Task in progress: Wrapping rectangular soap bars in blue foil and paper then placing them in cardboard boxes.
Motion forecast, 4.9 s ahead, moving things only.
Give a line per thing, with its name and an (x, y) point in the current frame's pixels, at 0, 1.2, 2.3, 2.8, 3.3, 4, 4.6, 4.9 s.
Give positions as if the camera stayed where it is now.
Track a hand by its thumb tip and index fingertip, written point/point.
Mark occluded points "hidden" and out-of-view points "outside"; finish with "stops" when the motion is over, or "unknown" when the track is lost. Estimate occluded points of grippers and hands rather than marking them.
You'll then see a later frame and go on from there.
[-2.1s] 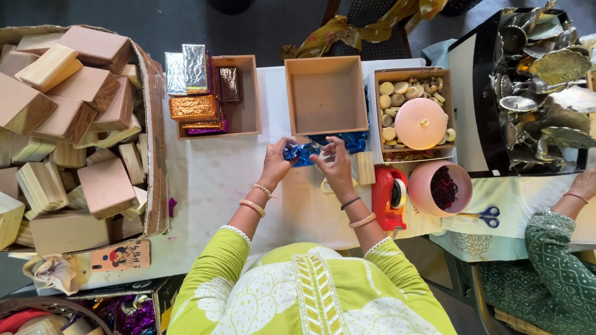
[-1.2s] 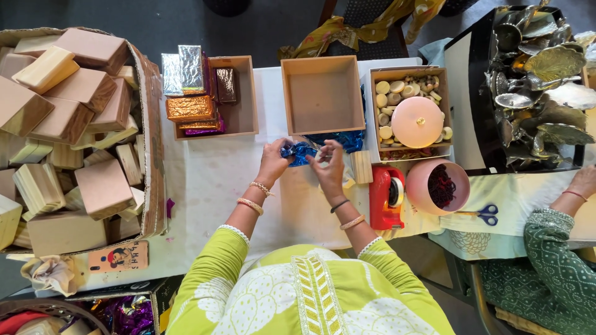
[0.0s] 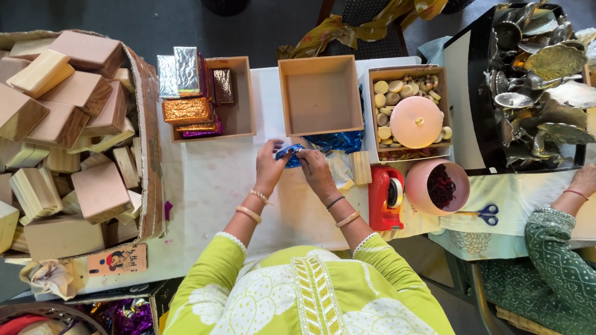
left hand: (290, 153)/(284, 146) (288, 163)/(283, 155) (291, 176)/(294, 163) (290, 162)/(288, 153) (290, 151)/(289, 142) (289, 153)/(293, 150) (294, 161)/(294, 155) (295, 166)/(297, 158)
right hand: (300, 160)/(300, 154) (300, 161)/(302, 148) (301, 155)/(297, 143) (311, 148)/(311, 142) (301, 154)/(301, 141) (305, 152)/(304, 150) (304, 158)/(305, 154) (305, 165)/(305, 158)

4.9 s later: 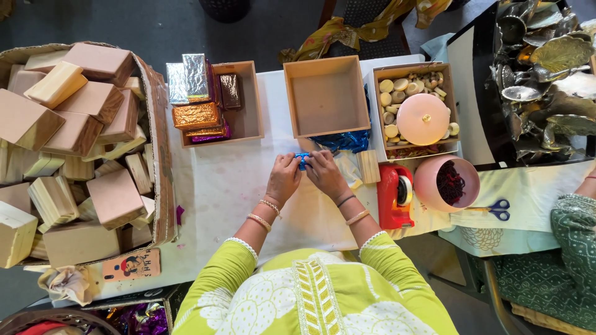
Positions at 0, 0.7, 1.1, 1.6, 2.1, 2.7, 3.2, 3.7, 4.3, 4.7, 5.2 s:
left hand: (298, 168)/(300, 159) (297, 174)/(306, 157) (297, 174)/(309, 159) (295, 173)/(307, 157) (299, 172)/(304, 152) (297, 168)/(305, 155) (294, 171)/(308, 158) (294, 171)/(307, 159) (293, 171)/(305, 154) (294, 169)/(304, 152) (306, 145)/(307, 143)
right hand: (308, 166)/(307, 159) (316, 170)/(312, 159) (325, 176)/(323, 164) (420, 215)/(422, 209) (327, 165)/(326, 158) (317, 155)/(316, 154) (320, 150)/(322, 151) (319, 146)/(320, 148) (316, 148)/(317, 147) (317, 158)/(320, 145) (313, 150)/(315, 149)

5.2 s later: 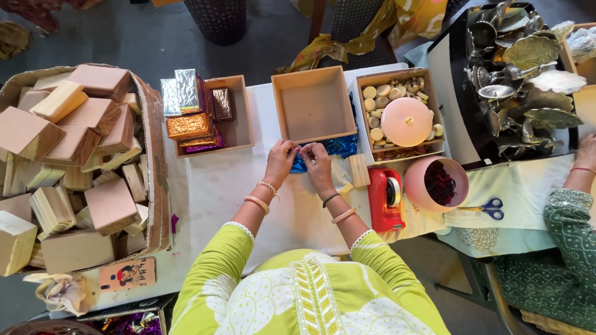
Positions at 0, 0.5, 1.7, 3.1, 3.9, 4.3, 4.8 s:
left hand: (296, 148)/(296, 146) (292, 144)/(290, 145) (291, 145)/(292, 145) (285, 169)/(279, 151) (283, 164)/(282, 163) (285, 169)/(286, 163) (288, 174)/(291, 165)
right hand: (302, 152)/(304, 151) (309, 157)/(311, 156) (384, 157)/(387, 152) (292, 161)/(297, 147) (299, 165)/(299, 154) (295, 165)/(297, 152) (295, 158)/(298, 156)

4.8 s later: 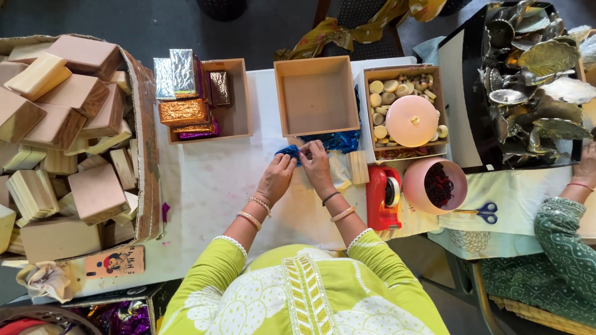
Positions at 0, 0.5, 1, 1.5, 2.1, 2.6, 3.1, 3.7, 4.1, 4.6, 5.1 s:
left hand: (291, 169)/(294, 159) (290, 161)/(290, 157) (288, 156)/(286, 152) (281, 155)/(281, 153) (289, 157)/(287, 154) (291, 163)/(295, 154) (290, 157)/(294, 146) (292, 158)/(295, 145) (290, 156)/(293, 140) (291, 150)/(294, 146) (293, 152)/(294, 151)

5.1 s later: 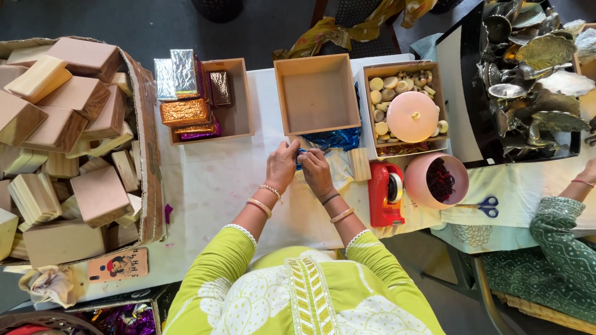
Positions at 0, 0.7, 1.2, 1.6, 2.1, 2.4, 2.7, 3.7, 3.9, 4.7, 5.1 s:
left hand: (295, 150)/(296, 149) (292, 145)/(294, 143) (292, 156)/(289, 139) (281, 157)/(275, 147) (285, 158)/(289, 147) (286, 158)/(291, 147) (287, 160)/(288, 148) (288, 159)/(292, 148) (289, 158)/(292, 152) (286, 166)/(294, 152) (282, 166)/(295, 153)
right hand: (300, 160)/(299, 158) (303, 169)/(304, 167) (299, 152)/(306, 138) (299, 148)/(299, 140) (300, 150)/(301, 146) (301, 149)/(302, 147) (299, 151)/(297, 145) (304, 156)/(302, 153) (305, 157)/(303, 155) (302, 163)/(299, 154) (329, 164)/(327, 157)

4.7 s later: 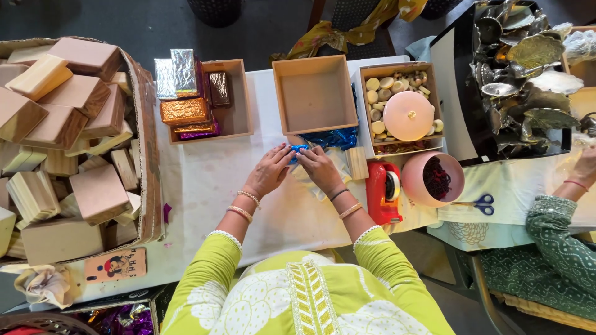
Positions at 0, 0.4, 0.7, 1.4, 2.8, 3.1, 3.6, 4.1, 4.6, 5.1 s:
right hand: (300, 162)/(297, 153) (326, 163)/(324, 156) (398, 192)/(401, 186) (398, 211)/(400, 211) (365, 230)/(365, 230) (324, 184)/(326, 184) (297, 154)/(301, 156) (296, 156)/(309, 148) (297, 153)/(309, 151) (293, 151)/(310, 150)

